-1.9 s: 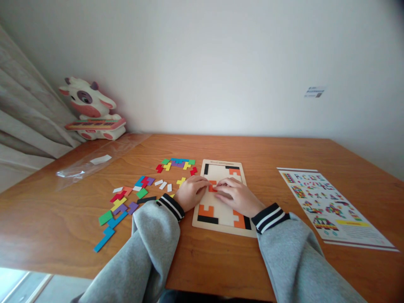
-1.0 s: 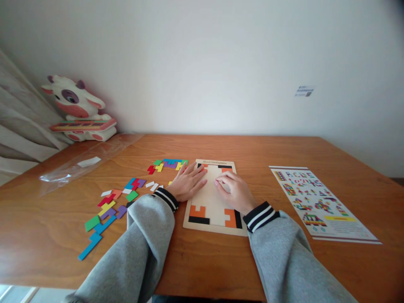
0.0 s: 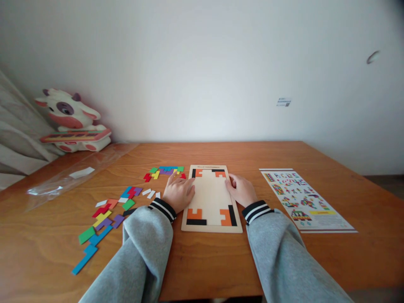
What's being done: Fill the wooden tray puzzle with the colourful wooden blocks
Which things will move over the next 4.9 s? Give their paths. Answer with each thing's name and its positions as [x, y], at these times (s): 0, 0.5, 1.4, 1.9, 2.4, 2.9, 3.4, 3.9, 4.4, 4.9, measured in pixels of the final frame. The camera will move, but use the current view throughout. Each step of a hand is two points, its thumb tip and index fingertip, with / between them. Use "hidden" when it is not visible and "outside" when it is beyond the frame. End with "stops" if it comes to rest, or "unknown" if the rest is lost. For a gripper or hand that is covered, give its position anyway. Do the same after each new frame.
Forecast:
yellow T-shaped block: hidden [156, 210] [156, 210] [156, 210] [156, 210] [167, 202] [167, 201] [168, 200] stops
black bar block: [134, 211] [134, 211] [134, 211] [134, 211] [148, 201] hidden hidden hidden hidden hidden
left hand: [193, 186]/[196, 181] [189, 203]/[196, 195] [170, 223]/[180, 205] [129, 234]/[104, 221] [159, 232]/[151, 204] [164, 209]/[169, 198] [164, 208]/[166, 197] [168, 208]/[169, 198] [173, 211]/[174, 206] [176, 215]/[175, 204]
right hand: [227, 181]/[227, 177] [233, 192]/[232, 187] [260, 210]/[252, 200] [256, 223]/[253, 232] [247, 218]/[243, 218] [247, 216]/[242, 219] [242, 202]/[238, 207] stops

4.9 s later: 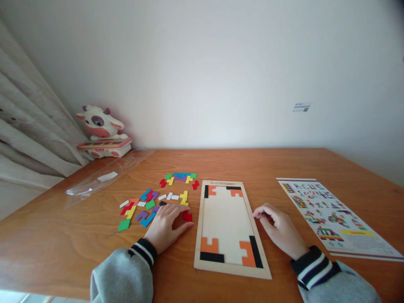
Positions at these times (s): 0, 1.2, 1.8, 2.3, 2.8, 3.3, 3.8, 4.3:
red zigzag block: [187, 216] [209, 222] [208, 227] [208, 227] [207, 228] [207, 235] stops
left hand: [190, 222]/[189, 211] [208, 221]/[207, 217] [202, 214]/[207, 213] [198, 214]/[209, 213] [198, 215]/[209, 215] [198, 215]/[209, 216] [196, 215]/[208, 214] [176, 203]/[178, 200]
right hand: [259, 214]/[255, 219] [210, 223]/[209, 217] [205, 230]/[204, 219] [206, 233]/[209, 224] [204, 233]/[210, 225] [204, 233]/[210, 232] [236, 193]/[232, 198] [243, 198]/[240, 201]

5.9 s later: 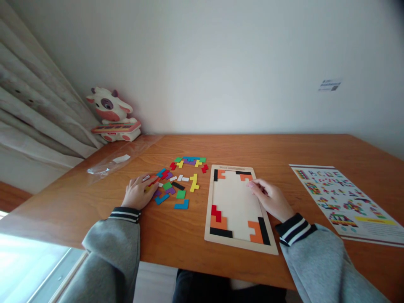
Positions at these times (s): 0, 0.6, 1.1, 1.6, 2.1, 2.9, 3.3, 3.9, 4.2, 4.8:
red zigzag block: [153, 181] [156, 179] [159, 182] [155, 183] [151, 185] [247, 229] [250, 229] [252, 233] [251, 232] [248, 234]
left hand: [156, 183]/[157, 178] [152, 183]/[156, 177] [159, 185]/[159, 181] [154, 183]/[152, 178] [159, 184]/[151, 177] [242, 234]/[254, 234] [250, 247]/[259, 237] [241, 240]/[259, 233] [240, 240]/[257, 236] [193, 196]/[200, 187]

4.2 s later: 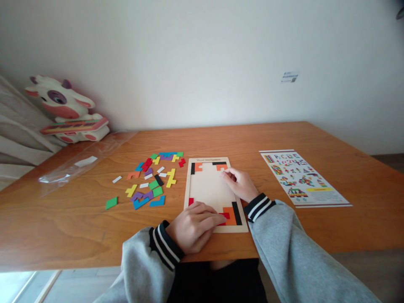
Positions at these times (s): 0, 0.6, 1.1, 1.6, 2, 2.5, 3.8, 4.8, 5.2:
red zigzag block: [182, 162] [182, 162] [182, 162] [183, 165] [185, 166] [206, 175] [223, 175] [223, 168] [222, 169]
left hand: [213, 226]/[227, 220] [168, 192]/[175, 182] [173, 168]/[174, 164] [184, 167]/[185, 165] [186, 167]/[186, 161] [207, 177]/[208, 176] [207, 181]/[208, 182] [207, 182]/[209, 182] [191, 167]/[192, 164]
right hand: [222, 173]/[221, 177] [222, 173]/[221, 178] [221, 173]/[221, 178] [223, 163]/[224, 170] [228, 158]/[228, 165] [212, 178]/[212, 175] [224, 180]/[223, 176] [227, 172]/[225, 165] [226, 171]/[225, 167]

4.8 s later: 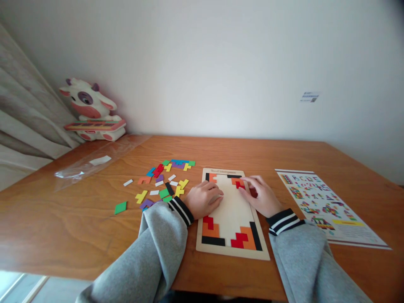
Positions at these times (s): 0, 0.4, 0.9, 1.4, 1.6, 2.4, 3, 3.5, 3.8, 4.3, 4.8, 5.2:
red zigzag block: [160, 167] [160, 167] [161, 169] [161, 166] [162, 164] [213, 183] [221, 178] [220, 179] [217, 183] [218, 179] [215, 178] [216, 176]
left hand: [221, 198]/[222, 197] [205, 179]/[205, 175] [164, 170]/[160, 165] [157, 167]/[157, 163] [160, 168]/[160, 162] [210, 183]/[214, 180] [214, 191]/[216, 181] [213, 192]/[216, 184] stops
right hand: [242, 188]/[240, 180] [242, 188]/[240, 183] [242, 188]/[240, 183] [242, 188]/[240, 184] [242, 188]/[240, 183] [217, 188]/[214, 186] [224, 179]/[222, 178] [223, 173]/[221, 173] [221, 184]/[216, 183] [224, 185]/[215, 173] [222, 186]/[213, 171] [229, 179]/[222, 166]

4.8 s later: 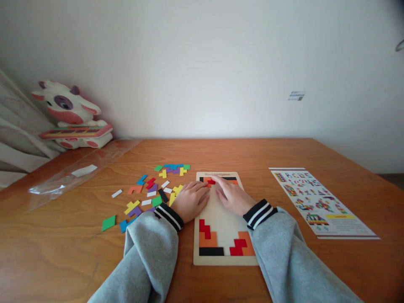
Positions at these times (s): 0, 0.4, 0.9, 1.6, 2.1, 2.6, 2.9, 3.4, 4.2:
yellow T-shaped block: [178, 189] [178, 189] [178, 189] [178, 189] [178, 189] [178, 189] [178, 189] [179, 189] [220, 200]
left hand: [208, 196]/[212, 190] [207, 196]/[210, 189] [207, 196]/[210, 190] [205, 194]/[210, 189] [206, 194]/[210, 189] [205, 194]/[210, 189] [196, 188]/[199, 183] [181, 189]/[185, 180] [214, 204]/[218, 201]
right hand: [219, 190]/[208, 175] [225, 183]/[216, 169] [226, 183]/[230, 173] [227, 183]/[227, 176] [227, 183]/[226, 181] [228, 177]/[225, 181] [237, 168]/[229, 178] [239, 167]/[231, 176] [216, 207]/[216, 202]

